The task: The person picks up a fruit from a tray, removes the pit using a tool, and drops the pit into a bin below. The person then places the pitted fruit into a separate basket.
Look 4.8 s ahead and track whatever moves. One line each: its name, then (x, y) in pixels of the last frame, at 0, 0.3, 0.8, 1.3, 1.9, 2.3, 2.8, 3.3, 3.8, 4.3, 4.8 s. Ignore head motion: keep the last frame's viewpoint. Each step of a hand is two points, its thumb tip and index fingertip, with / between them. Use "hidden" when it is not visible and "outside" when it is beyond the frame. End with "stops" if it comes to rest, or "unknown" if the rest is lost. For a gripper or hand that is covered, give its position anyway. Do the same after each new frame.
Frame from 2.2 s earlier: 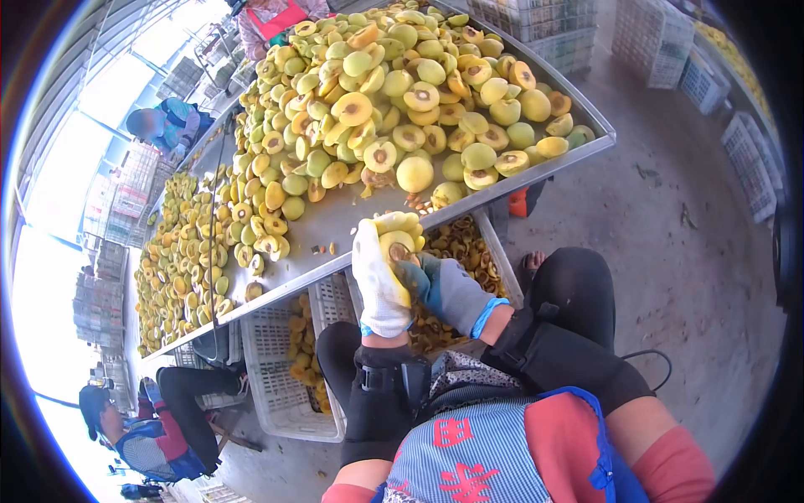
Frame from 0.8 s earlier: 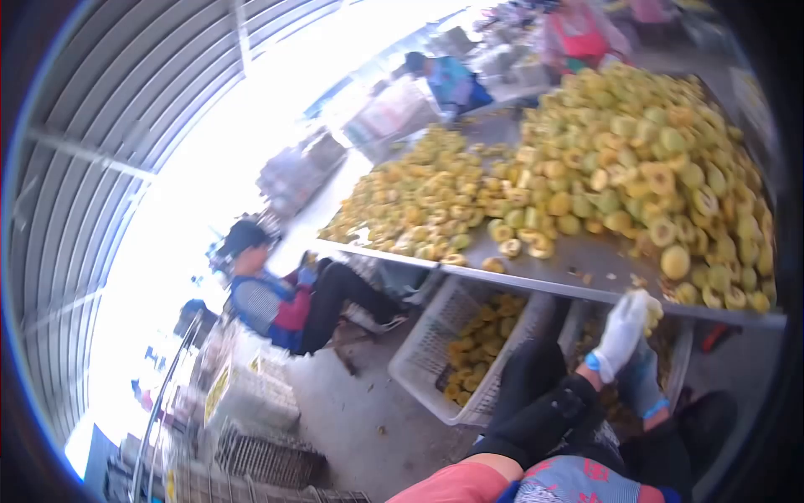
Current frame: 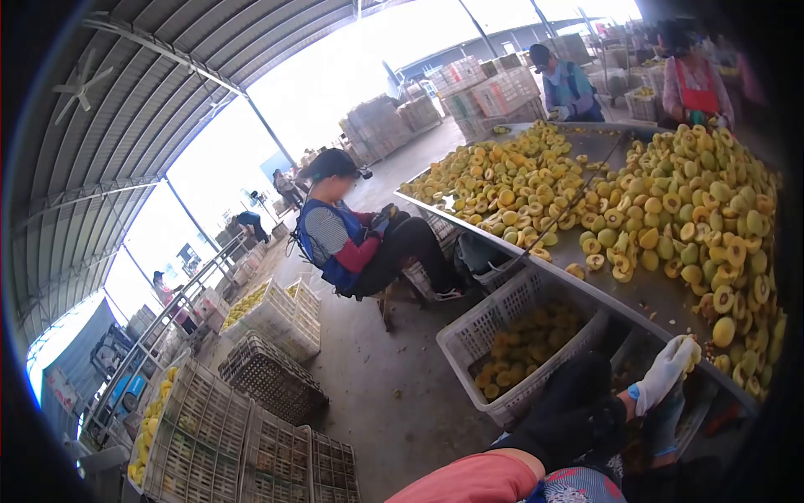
small metal pitting tool: hidden hidden hidden hidden hidden hidden (664, 382) (667, 384) (669, 381) (671, 378) (697, 374)
yellow-green peach half: (692, 356) (690, 356) (685, 356) (681, 356) (679, 361) (677, 364) (675, 368) (677, 370) (679, 375) (676, 373) hidden
left hand: (691, 341)/(695, 349) (691, 354)/(688, 362) (685, 362)/(677, 366) (689, 345)/(686, 358) (685, 348)/(680, 357) (685, 351)/(685, 356) (681, 339)/(690, 348) (683, 343)/(691, 351) (691, 353)/(690, 371) (685, 337)/(689, 354) (712, 318)/(715, 299)
right hand: (664, 391)/(668, 371) (656, 394)/(657, 383) (647, 396)/(645, 386) (656, 386)/(649, 376) (654, 389)/(645, 375) (646, 395)/(650, 378) (660, 382)/(656, 384) (662, 384)/(657, 387) (662, 385)/(644, 397) (675, 385)/(649, 418) (702, 378)/(672, 398)

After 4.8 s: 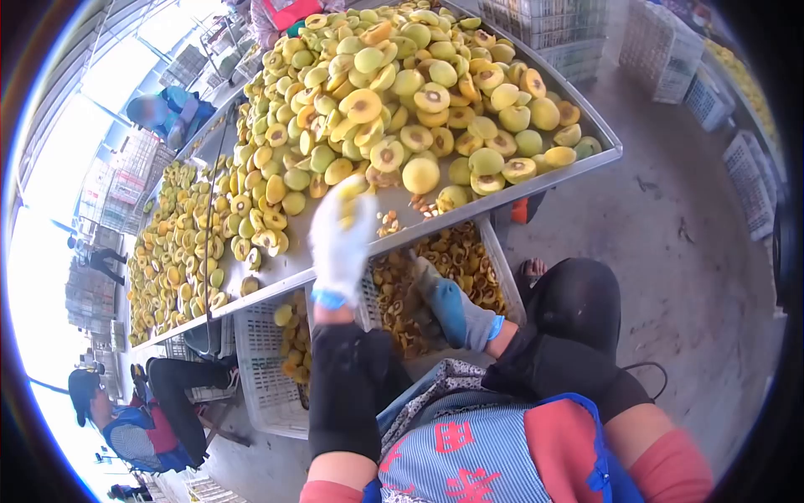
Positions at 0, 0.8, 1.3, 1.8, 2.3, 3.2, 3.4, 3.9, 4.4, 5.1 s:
small metal pitting tool: (413, 258) (415, 254) (397, 281) (392, 301) (390, 293) (417, 245) (409, 258) (407, 270) (401, 279) (390, 293)
round pale yellow peach half: (421, 175) (397, 248) (397, 268) (400, 281) (286, 299) hidden hidden hidden hidden hidden
pale-rimmed peach half: (387, 155) (387, 155) (387, 155) (387, 155) (387, 155) (397, 236) (386, 249) (397, 261) (410, 265) (393, 279)
left hand: (367, 202)/(354, 183) (369, 229)/(401, 212) (376, 243)/(414, 246) (394, 250)/(419, 276) (261, 278)/(266, 272) (373, 211)/(386, 211) (344, 227)/(389, 217) (372, 239)/(401, 236) (388, 238)/(415, 246) (362, 242)/(393, 249)
right hand: (423, 255)/(413, 305) (408, 266)/(404, 269) (395, 291)/(379, 295) (401, 295)/(411, 330) (404, 286)/(405, 335) (412, 260)/(406, 261) (403, 271)/(401, 269) (399, 283)/(401, 287) (400, 289)/(393, 295) (402, 290)/(416, 338)

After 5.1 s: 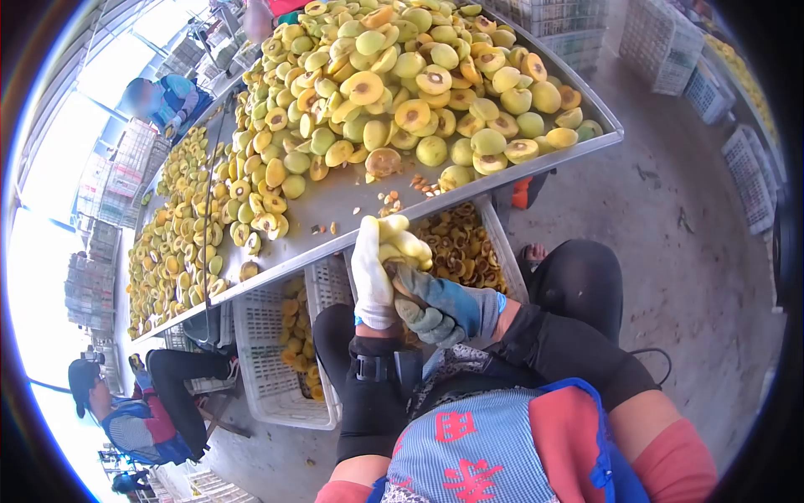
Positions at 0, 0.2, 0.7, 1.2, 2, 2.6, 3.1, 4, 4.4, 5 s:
small metal pitting tool: (393, 270) (389, 278) (415, 232) (418, 228) (417, 235) (421, 241) (429, 247) (416, 256) (408, 255) (412, 251)
pale-rimmed peach half: (396, 257) (339, 263) hidden hidden hidden hidden hidden hidden hidden hidden
bruised orange-brown peach half: (383, 162) (383, 162) (383, 162) (394, 173) (393, 212) (412, 224) (404, 240) (407, 244) (405, 249) (418, 242)
left hand: (364, 219)/(396, 226) (306, 235)/(321, 225) (382, 149)/(365, 142) (401, 177)/(386, 156) (378, 212)/(382, 193) (384, 214)/(392, 195) (368, 231)/(374, 204) (395, 234)/(398, 209) (391, 232)/(395, 208) (389, 230)/(407, 207)
right hand: (406, 266)/(420, 316) (406, 268)/(409, 320) (420, 235)/(415, 278) (426, 240)/(408, 252) (412, 245)/(421, 244) (417, 253)/(428, 252) (422, 260)/(433, 258) (416, 269)/(420, 266) (416, 266)/(411, 271) (419, 265)/(406, 269)

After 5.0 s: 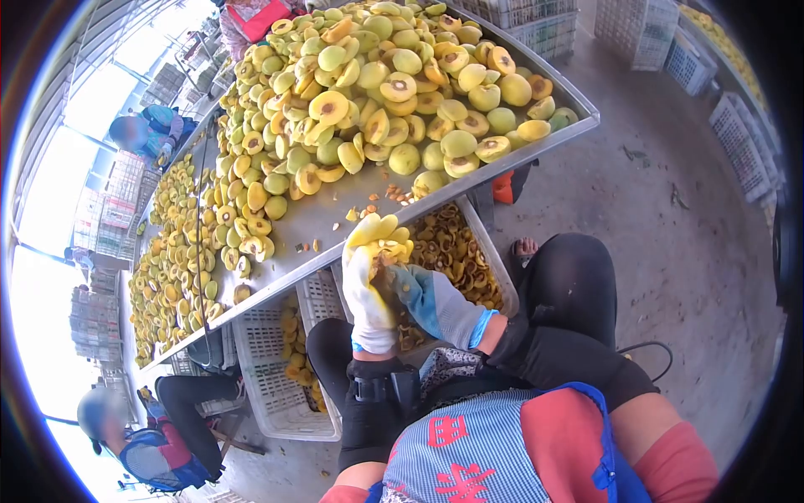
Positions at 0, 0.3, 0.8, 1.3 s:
small metal pitting tool: (386, 264) (394, 269) (403, 271) (387, 273)
left hand: (357, 247)/(376, 222) (360, 245)/(379, 227) (375, 240)/(393, 235) (347, 251)/(379, 237)
right hand: (392, 278)/(384, 281) (394, 284)/(401, 280) (394, 286)/(402, 284) (391, 280)/(388, 300)

